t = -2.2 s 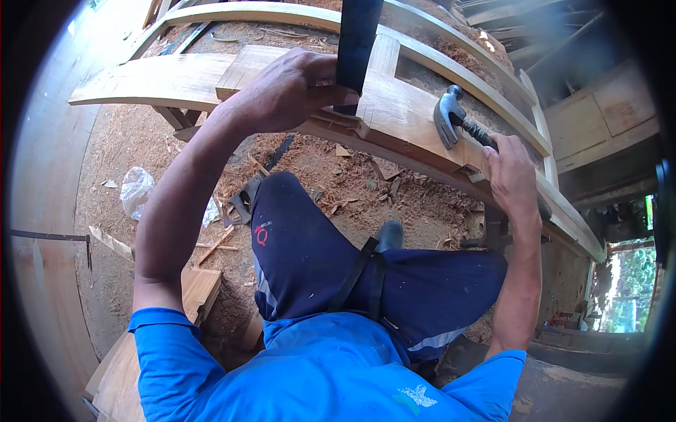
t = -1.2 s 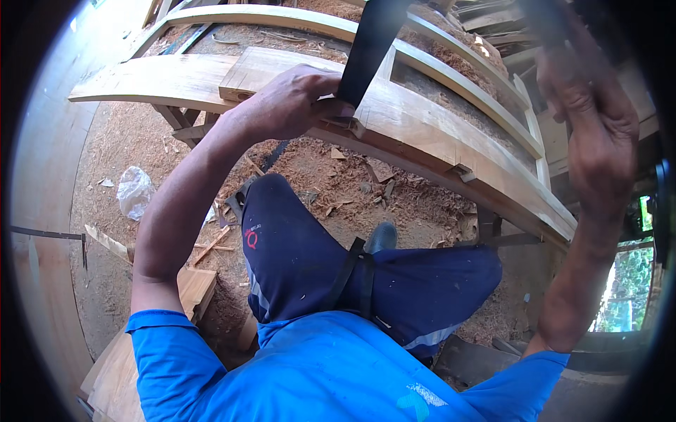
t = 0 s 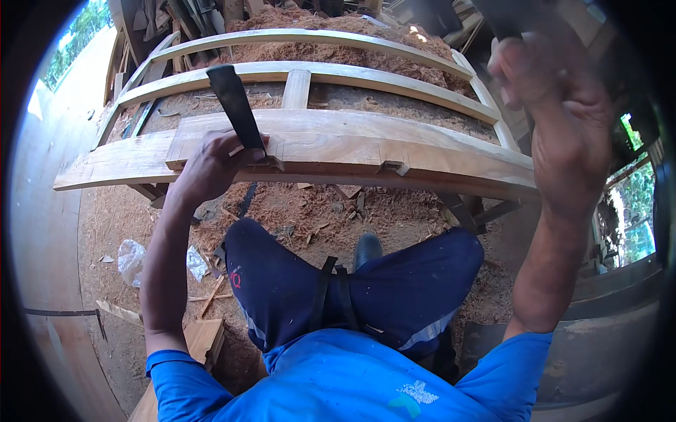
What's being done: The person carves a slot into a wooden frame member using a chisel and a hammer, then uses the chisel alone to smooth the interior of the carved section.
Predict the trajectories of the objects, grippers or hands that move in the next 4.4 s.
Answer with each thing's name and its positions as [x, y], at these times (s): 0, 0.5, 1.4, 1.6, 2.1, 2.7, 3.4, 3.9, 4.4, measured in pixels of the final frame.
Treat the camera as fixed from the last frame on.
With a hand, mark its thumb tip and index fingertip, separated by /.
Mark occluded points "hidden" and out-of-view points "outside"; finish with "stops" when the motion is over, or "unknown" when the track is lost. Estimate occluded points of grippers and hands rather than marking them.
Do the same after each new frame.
flat steel chisel: [240, 114] [183, 162] [226, 141] [136, 156] [159, 147] [102, 188] [118, 105] [117, 107] [203, 107]
claw hammer: [518, 47] [513, 233] hidden hidden hidden hidden hidden hidden hidden
wooden board with carved slots: [333, 142] [333, 142] [333, 142] [333, 142] [328, 146] [267, 175] [283, 145] [282, 147] [294, 146]
left hand: [258, 154]/[263, 142] [217, 193]/[219, 179] [240, 163]/[239, 169] [169, 172]/[153, 167] [168, 173]/[163, 176] [126, 209]/[119, 204] [131, 117]/[132, 128] [131, 118]/[130, 135] [181, 138]/[175, 109]
right hand: [509, 60]/[495, 16] [493, 233]/[497, 228] [437, 277]/[439, 272] [441, 268]/[446, 259] [466, 195]/[462, 139] [462, 212]/[440, 149] [447, 121]/[448, 129] [444, 139]/[451, 114] [436, 140]/[445, 117]

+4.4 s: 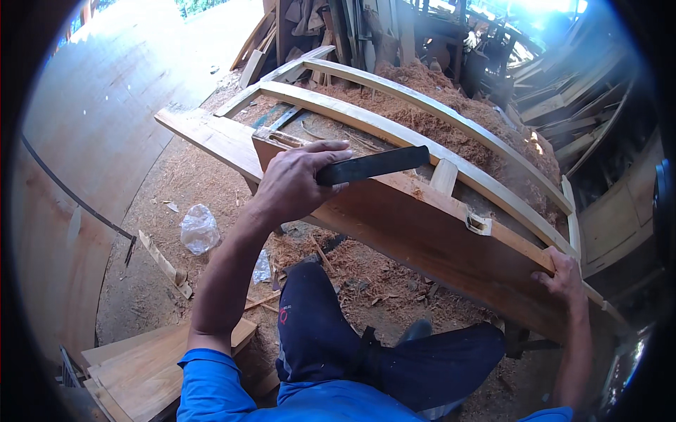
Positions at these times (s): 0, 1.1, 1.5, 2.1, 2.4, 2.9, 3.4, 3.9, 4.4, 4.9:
flat steel chisel: [372, 166] [413, 314] [391, 271] [355, 238] [362, 241] [350, 235] [368, 230] [410, 189] [390, 188] [382, 179]
wooden board with carved slots: [414, 224] [405, 219] [405, 219] [415, 232] [417, 236] [415, 242] [415, 239] [410, 242] stops
left hand: [339, 182]/[343, 150] [406, 323]/[415, 286] [266, 183]/[222, 146] [287, 177]/[279, 140] [290, 177]/[278, 148] [284, 184]/[273, 150] [289, 179]/[273, 146] [290, 182]/[275, 148] [293, 193]/[269, 154] [296, 196]/[272, 160]
right hand: [531, 278]/[545, 258] [421, 321]/[419, 296] [392, 289]/[380, 278] [358, 233]/[371, 211] [363, 234]/[375, 216] [350, 231]/[362, 213] [368, 232]/[376, 215] [414, 211]/[405, 176] [399, 209]/[378, 177] [389, 205]/[368, 171]

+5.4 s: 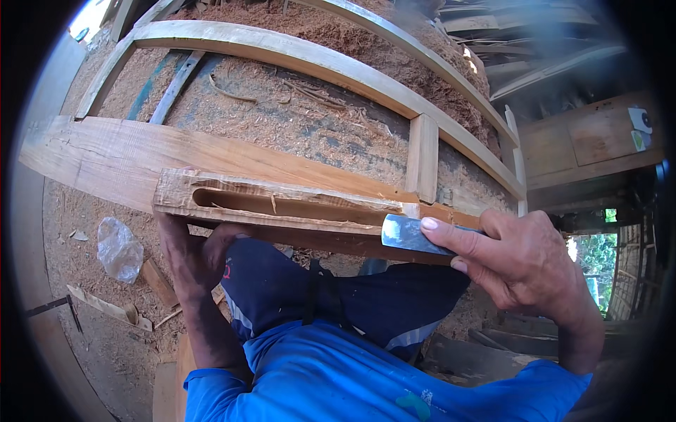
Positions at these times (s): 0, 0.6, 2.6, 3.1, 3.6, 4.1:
flat steel chisel: [449, 238] [421, 232] [426, 241] [435, 243] [434, 245] hidden

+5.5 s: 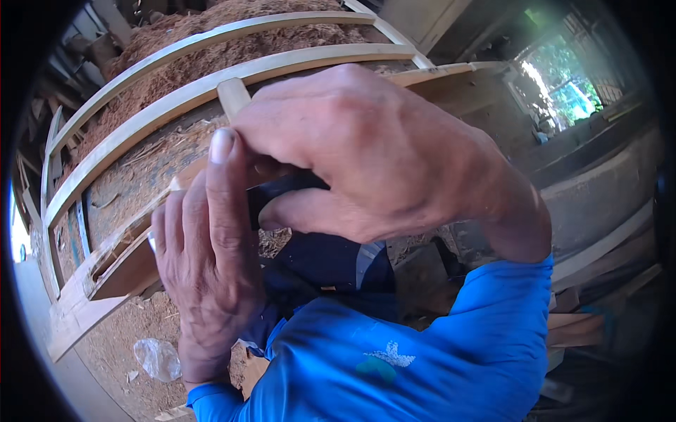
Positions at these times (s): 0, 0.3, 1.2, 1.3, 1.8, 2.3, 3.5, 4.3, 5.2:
flat steel chisel: [259, 209] [220, 191] [201, 171] [202, 171] [202, 165] [208, 165] [199, 166] [195, 181] [199, 191]
claw hammer: hidden hidden hidden hidden [431, 168] [412, 110] [355, 107] [338, 133] [372, 118]
left hand: [239, 206]/[226, 131] [193, 227]/[174, 165] [217, 163]/[196, 145] [218, 165]/[199, 153] [217, 157]/[192, 140] [227, 163]/[198, 140] [212, 155]/[191, 148] [210, 169]/[196, 170] [211, 176]/[186, 163]
right hand: [278, 209]/[276, 160] [423, 165]/[423, 160] [358, 140]/[362, 138] [363, 141]/[367, 139] [418, 159]/[416, 142] [432, 92]/[423, 51] [364, 85]/[344, 51] [353, 119]/[332, 91] [382, 99]/[377, 52]

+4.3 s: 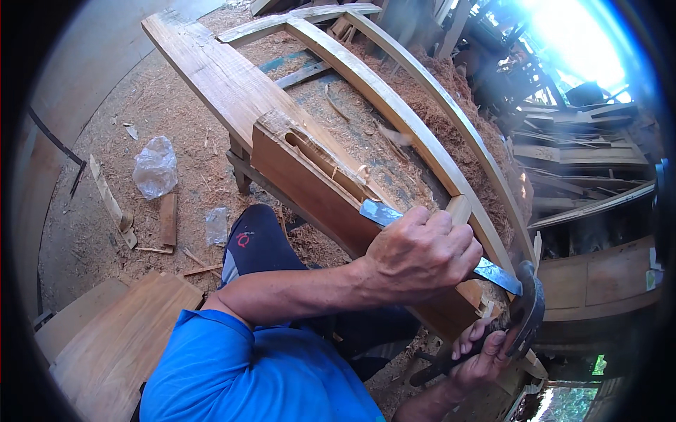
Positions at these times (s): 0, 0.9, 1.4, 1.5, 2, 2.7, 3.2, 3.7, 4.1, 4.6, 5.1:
flat steel chisel: [444, 247] [448, 260] [433, 255] [432, 253] [404, 190] [439, 203] [435, 200] [445, 189] [443, 188] [428, 188] [418, 183]
claw hammer: [493, 330] [506, 342] [512, 341] [514, 338] [513, 347] [520, 356] [517, 328] [506, 304] [513, 303] [505, 298] [502, 303]
left hand: [458, 259]/[457, 249] [464, 270]/[475, 249] [463, 282]/[450, 245] [456, 295]/[434, 255] [437, 228]/[420, 185] [474, 242]/[452, 197] [467, 234]/[450, 194] [480, 224]/[453, 188] [481, 222]/[452, 186] [464, 218]/[442, 187] [460, 213]/[434, 184]
right hand: [512, 337]/[516, 311] [525, 343]/[544, 319] [525, 341]/[550, 328] [522, 333]/[560, 327] [527, 347]/[538, 329] [541, 352]/[564, 333] [539, 324]/[558, 294] [521, 309]/[520, 280] [538, 308]/[539, 280] [519, 296]/[547, 260] [524, 300]/[550, 273]

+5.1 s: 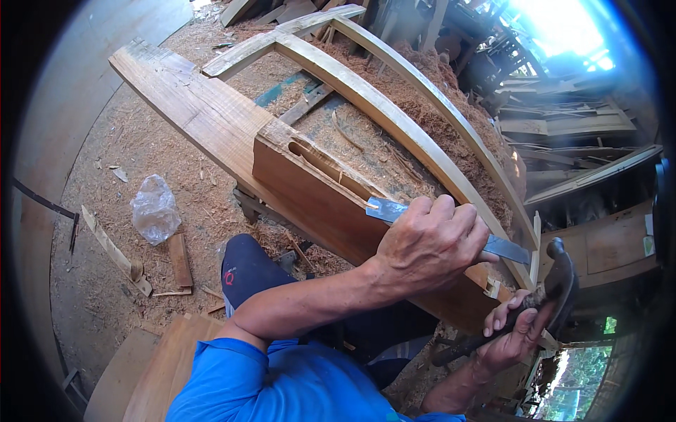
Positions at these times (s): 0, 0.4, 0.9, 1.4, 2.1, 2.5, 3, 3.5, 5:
flat steel chisel: [451, 230] [455, 238] [449, 228] [446, 227] [441, 222] [439, 225] [426, 215] [437, 221] [455, 231]
claw hammer: [520, 313] [520, 321] [507, 313] [502, 317] [505, 312] [501, 309] [496, 306] [522, 321] [526, 318]
left hand: [488, 254]/[466, 232] [483, 253]/[469, 227] [487, 244]/[463, 229] [484, 244]/[454, 233] [480, 236]/[446, 223] [481, 249]/[441, 231] [458, 228]/[437, 212] [457, 228]/[450, 215] [492, 252]/[463, 229]
right hand: [537, 312]/[556, 284] [536, 321]/[556, 297] [530, 310]/[552, 280] [509, 315]/[531, 283] [521, 312]/[543, 281] [514, 312]/[531, 284] [517, 313]/[542, 279] [548, 323]/[568, 292] [542, 324]/[560, 290]

